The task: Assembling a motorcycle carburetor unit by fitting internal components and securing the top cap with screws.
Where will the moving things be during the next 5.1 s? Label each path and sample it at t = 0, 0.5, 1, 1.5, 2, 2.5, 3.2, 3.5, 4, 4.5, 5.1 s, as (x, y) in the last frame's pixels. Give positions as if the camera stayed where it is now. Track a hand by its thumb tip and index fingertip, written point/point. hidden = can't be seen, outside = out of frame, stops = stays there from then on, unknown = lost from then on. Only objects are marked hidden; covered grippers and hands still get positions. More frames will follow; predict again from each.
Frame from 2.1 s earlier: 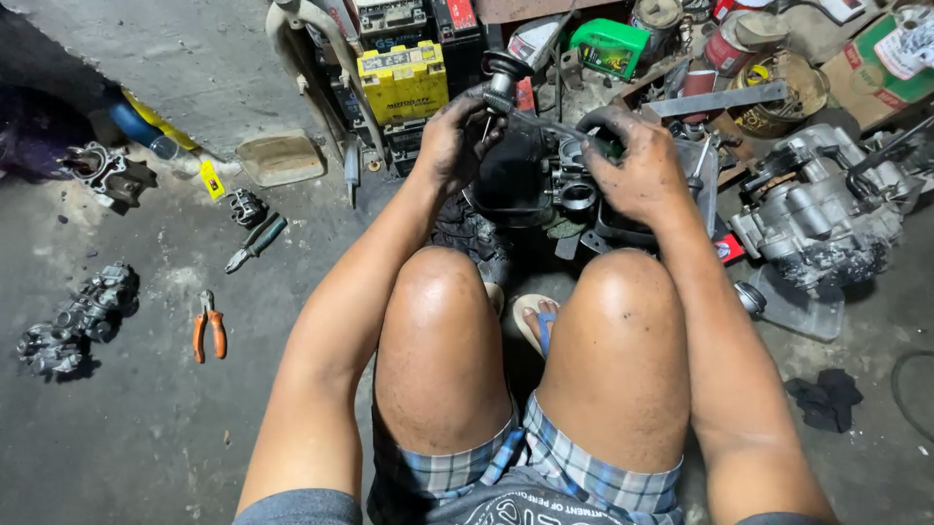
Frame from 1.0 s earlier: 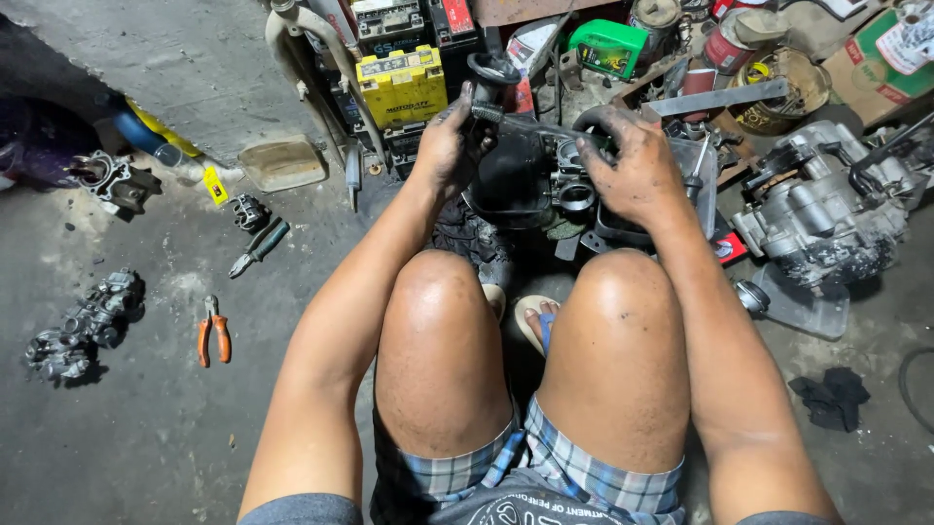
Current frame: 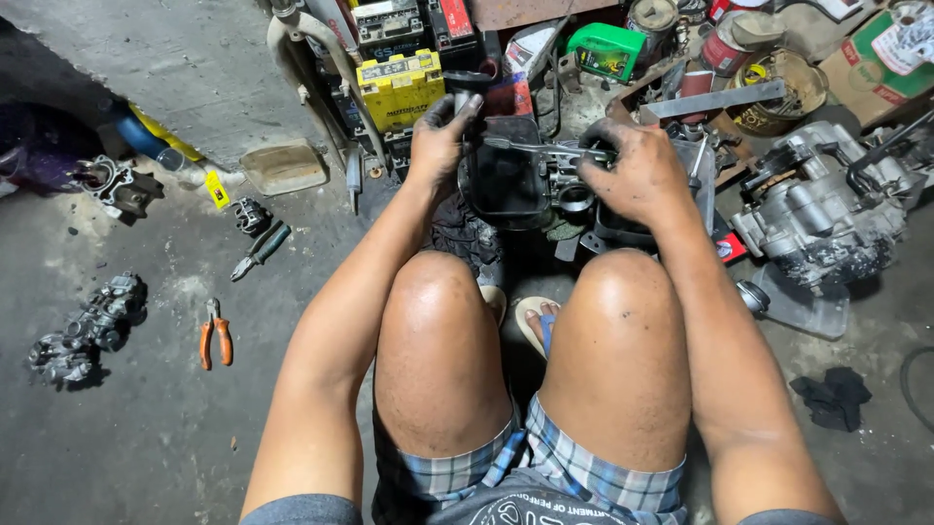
carburetor slide with black rubber diaphragm: (466, 92) (486, 105) (488, 110) (504, 130) (508, 143) (507, 138) (510, 136) (510, 137) (512, 139) (513, 139) (482, 125)
dirty green-handled toothbrush: (547, 149) (555, 200) (575, 120) (564, 147) (560, 162) (563, 157) (565, 157) (564, 165) (564, 158) (562, 163) (546, 140)
left hand: (472, 105)/(469, 99) (504, 127)/(491, 106) (490, 130)/(481, 96) (498, 150)/(501, 115) (500, 156)/(513, 125) (496, 155)/(506, 119) (496, 153)/(508, 117) (502, 153)/(510, 119) (497, 158)/(511, 121) (498, 156)/(513, 121) (485, 145)/(485, 107)
right hand: (589, 166)/(594, 137) (581, 192)/(586, 183) (615, 140)/(613, 113) (569, 162)/(593, 140) (590, 150)/(594, 158) (576, 158)/(589, 156) (564, 179)/(592, 139) (568, 172)/(584, 154) (572, 164)/(582, 147) (577, 162)/(587, 151) (575, 164)/(591, 158)

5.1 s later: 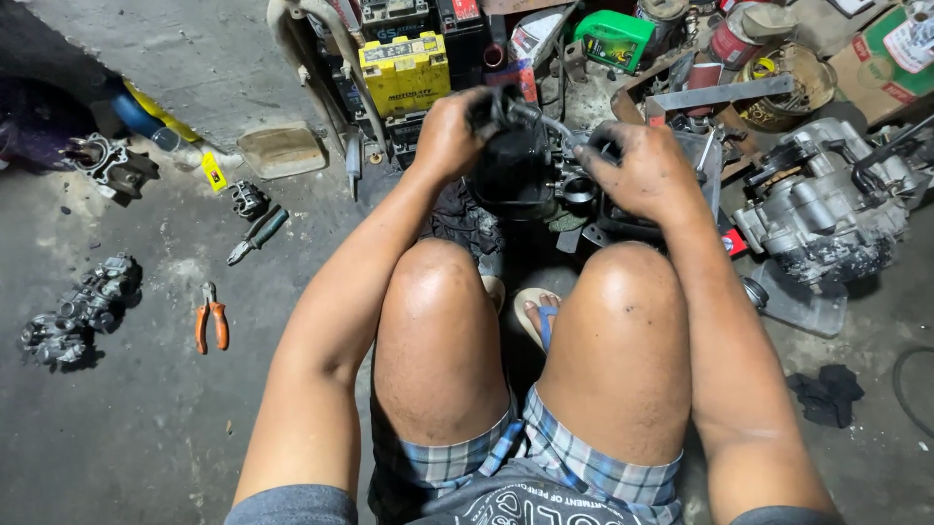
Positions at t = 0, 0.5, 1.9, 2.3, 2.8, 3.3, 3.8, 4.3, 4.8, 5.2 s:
carburetor slide with black rubber diaphragm: (489, 111) (488, 84) (491, 73) (501, 71) (502, 75) (500, 72) (497, 75) (501, 74) (491, 70) (491, 67)
dirty green-handled toothbrush: (555, 127) (558, 191) (566, 106) (560, 105) (551, 103) stops
left hand: (491, 132)/(493, 93) (484, 93)/(490, 92) (466, 89)/(480, 80) (487, 98)/(500, 88) (495, 102)/(495, 89) (490, 99)/(490, 85) (478, 96)/(494, 86) (478, 92)/(492, 86) (470, 85)/(490, 79) (484, 98)/(491, 78)
right hand: (584, 153)/(600, 147) (587, 194)/(576, 161) (609, 131)/(601, 103) (596, 128)/(588, 104) (593, 134)/(585, 104) (594, 133)/(587, 105) stops

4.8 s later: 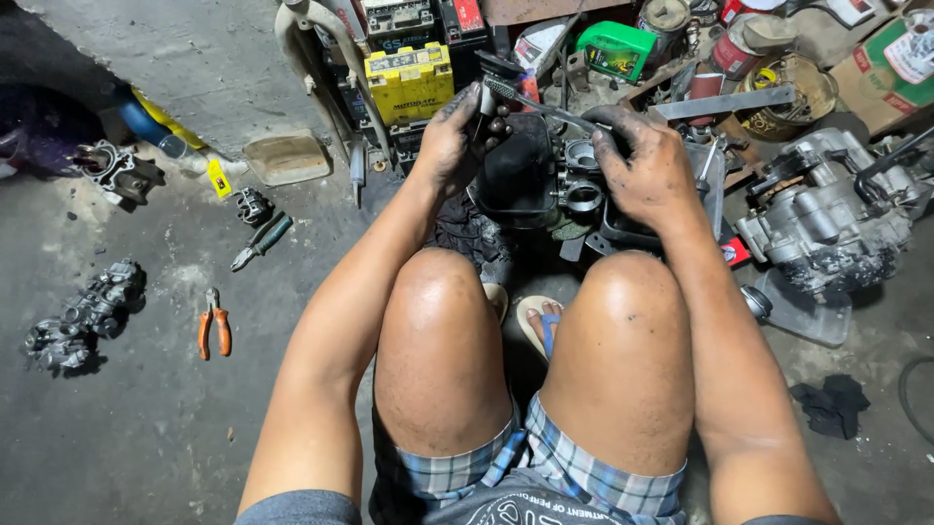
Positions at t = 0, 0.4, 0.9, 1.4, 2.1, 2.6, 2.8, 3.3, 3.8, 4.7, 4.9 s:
carburetor slide with black rubber diaphragm: (495, 77) (495, 74) (494, 76) (497, 72) (494, 71) (489, 71) (514, 81) (512, 78) (490, 66) (476, 77) (484, 78)
dirty green-handled toothbrush: (552, 112) (552, 110) (552, 109) (552, 105) (554, 107) (554, 107) (556, 110) (555, 109) (575, 148) (543, 210) (542, 211)
left hand: (474, 91)/(494, 86) (488, 105)/(494, 85) (474, 98)/(486, 77) (471, 92)/(498, 85) (484, 100)/(499, 90) (473, 98)/(484, 86) (491, 101)/(508, 104) (493, 108)/(502, 90) (468, 95)/(485, 80) (489, 105)/(488, 91) (494, 120)/(489, 87)
right hand: (601, 141)/(595, 116) (602, 139)/(596, 114) (603, 141)/(596, 114) (605, 140)/(596, 111) (606, 140)/(598, 115) (608, 139)/(604, 117) (605, 139)/(599, 115) (606, 139)/(600, 115) (601, 158)/(596, 132) (580, 233)/(555, 206) (579, 237)/(558, 217)

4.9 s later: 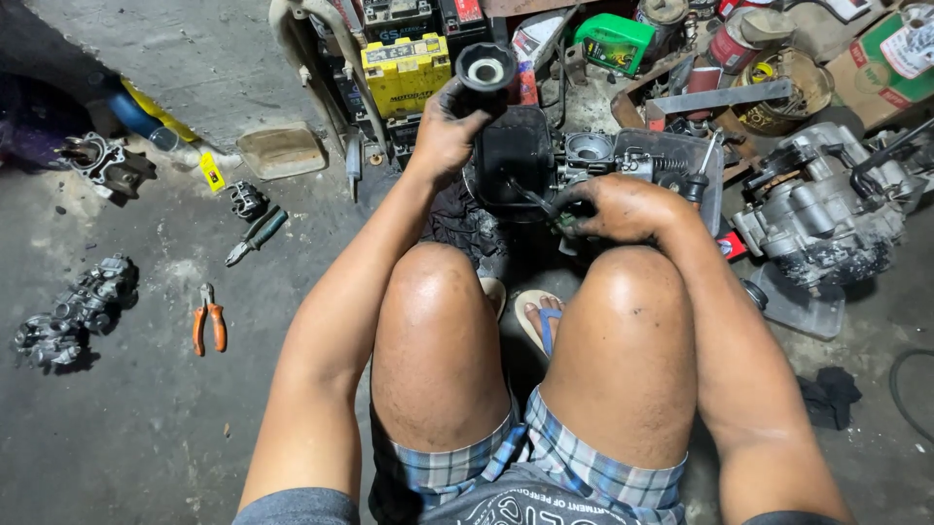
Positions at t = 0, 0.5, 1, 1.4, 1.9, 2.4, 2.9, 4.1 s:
carburetor slide with black rubber diaphragm: (485, 71) (495, 86) (599, 108) (646, 115) (656, 108) (645, 112) (636, 114) (602, 120)
left hand: (494, 114)/(490, 80) (500, 114)/(498, 78) (575, 141)/(578, 105) (611, 150)/(617, 115) (584, 204)/(551, 124) (561, 199)/(555, 120) (561, 197)/(559, 109) (565, 188)/(563, 96)
right hand: (580, 232)/(558, 212) (571, 215)/(571, 199) (594, 156)/(624, 66) (626, 146)/(635, 81) (636, 133)/(649, 72) (624, 141)/(638, 77) (615, 140)/(634, 79) (584, 150)/(595, 85)

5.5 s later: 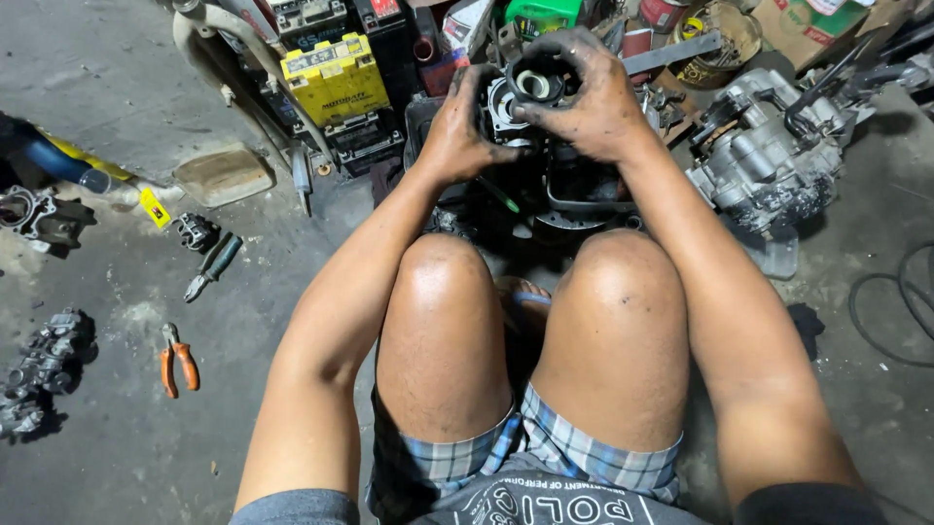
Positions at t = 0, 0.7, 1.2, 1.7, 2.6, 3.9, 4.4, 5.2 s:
carburetor slide with black rubber diaphragm: (539, 85) (526, 94) (516, 94) (513, 97) (510, 113) (527, 126) (531, 131) (526, 141)
metal carburetor body: (512, 115) (512, 117) (504, 119) (505, 122) (508, 125) (527, 137) (533, 138) (529, 149)
left hand: (512, 155)/(490, 67) (511, 158)/(481, 70) (509, 158)/(478, 72) (508, 166)/(477, 75) (511, 164)/(476, 73) (514, 174)/(494, 79) (515, 177)/(504, 80) (516, 182)/(503, 117)
right hand: (519, 114)/(529, 57) (513, 128)/(514, 75) (520, 125)/(519, 100) (519, 125)/(521, 98) (522, 109)/(525, 83) (624, 137)/(637, 103) (605, 167)/(613, 150) (594, 155)/(602, 153)

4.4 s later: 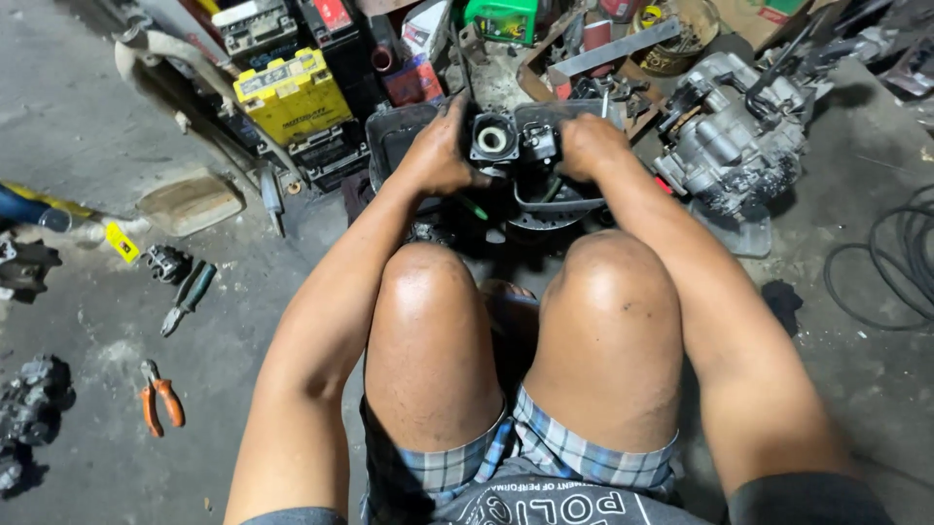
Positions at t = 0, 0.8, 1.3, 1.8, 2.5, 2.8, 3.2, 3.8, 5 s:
metal carburetor body: (493, 147) (495, 161) (491, 160) (483, 156) (484, 161) (483, 161) (466, 178) stops
round metal carburetor top cap: hidden hidden hidden hidden (547, 121) (545, 121) (543, 119) (465, 112) (386, 116)
left hand: (482, 184)/(462, 91) (483, 189)/(465, 126) (484, 189)/(462, 124) (479, 187)/(457, 119) (479, 190)/(456, 110) (485, 189)/(454, 113) (495, 178)/(464, 118) (435, 97)/(445, 90) (373, 118)/(368, 99)
right hand: (570, 168)/(575, 150) (557, 157)/(566, 154) (555, 157)/(567, 155) (581, 111)/(588, 130) (573, 117)/(576, 105) (571, 120)/(572, 107) (569, 118)/(574, 102) (494, 105)/(491, 90) (487, 208)/(476, 188)

